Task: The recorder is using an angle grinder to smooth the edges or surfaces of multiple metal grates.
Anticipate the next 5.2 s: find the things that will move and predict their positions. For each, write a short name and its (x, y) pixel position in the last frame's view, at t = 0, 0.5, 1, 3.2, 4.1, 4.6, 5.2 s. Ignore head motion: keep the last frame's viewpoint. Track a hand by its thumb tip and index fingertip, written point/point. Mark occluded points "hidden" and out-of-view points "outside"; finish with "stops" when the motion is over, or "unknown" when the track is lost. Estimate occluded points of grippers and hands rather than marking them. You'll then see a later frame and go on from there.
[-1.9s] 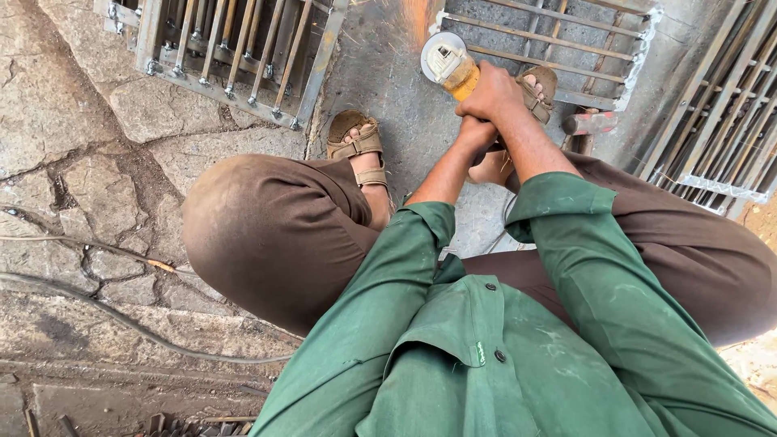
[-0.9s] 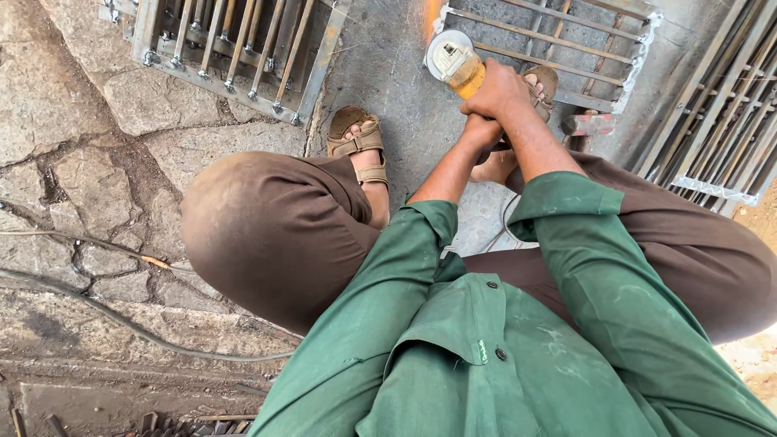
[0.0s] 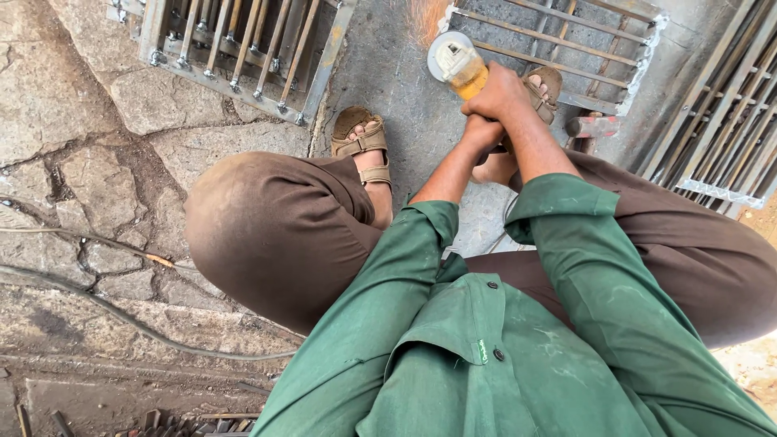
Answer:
yellow angle grinder: (469, 78) (539, 56) (555, 56) hidden (540, 284) (576, 256) (576, 256)
small metal grate with silver ends: (551, 36) (551, 36) (551, 36) (584, 41) (588, 43) outside outside
red-headed hammer: (591, 130) (591, 130) (591, 130) (591, 130) (591, 130) (591, 130) (568, 84)
left hand: (515, 120)/(507, 117) (546, 153)/(522, 97) (534, 148)/(523, 95) (574, 45)/outside (533, 94)/(516, 35) (506, 40)/outside outside
right hand: (467, 109)/(487, 72) (517, 69)/(529, 49) (533, 60)/(546, 36) unknown

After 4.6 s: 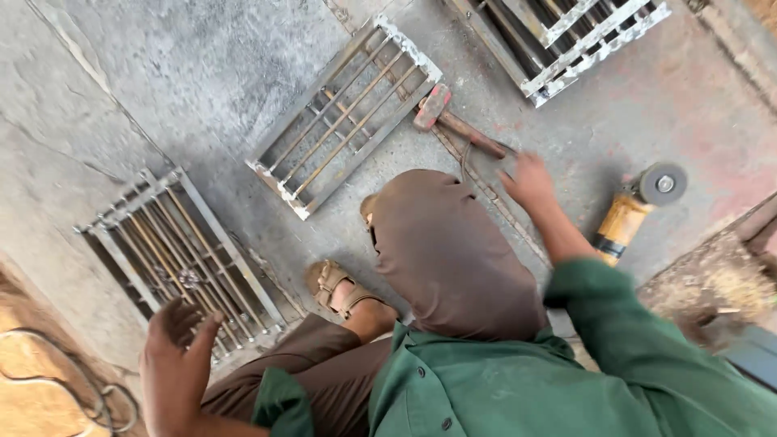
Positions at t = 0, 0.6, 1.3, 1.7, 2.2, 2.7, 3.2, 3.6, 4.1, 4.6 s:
small metal grate with silver ends: (345, 117) (345, 117) (345, 117) (358, 104) (367, 106) (445, 54) (453, 72) stops
metal grate with flower ornament: (191, 277) (191, 277) (191, 277) (191, 277) (191, 277) (190, 237) (186, 198) (198, 170) (259, 135) (259, 135)
red-headed hammer: (452, 121) (425, 109) hidden hidden hidden hidden hidden hidden hidden hidden
left hand: (218, 315)/(175, 301) (175, 329)/(135, 324) (195, 299)/(160, 283) (202, 343)/(170, 329) (178, 337)/(163, 323) (209, 322)/(224, 319) (257, 290)/(270, 286) (278, 259)/(292, 256) (310, 212)/(312, 214) (319, 258)/(320, 254)
right hand: (502, 177)/(520, 158) (448, 144)/(456, 130) (426, 146)/(422, 120) (385, 137)/(364, 98) (386, 137)/(385, 104) (427, 58)/(437, 45) (295, 178)/(301, 176) (303, 196)/(305, 194) (369, 169)/(367, 159) (428, 170)/(433, 162)

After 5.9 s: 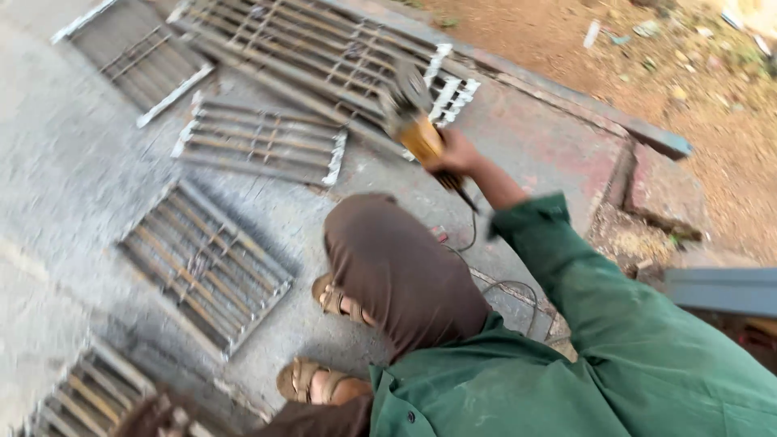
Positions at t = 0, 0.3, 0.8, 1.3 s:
yellow angle grinder: (420, 134) (240, 142) (217, 381) (261, 321)
left hand: (164, 422)/(151, 396) (209, 427)/(176, 376) (349, 324)/(339, 303) (352, 290)/(329, 302)
right hand: (426, 168)/(427, 142) (286, 148)/(287, 98) (293, 332)/(268, 318) (298, 294)/(295, 262)

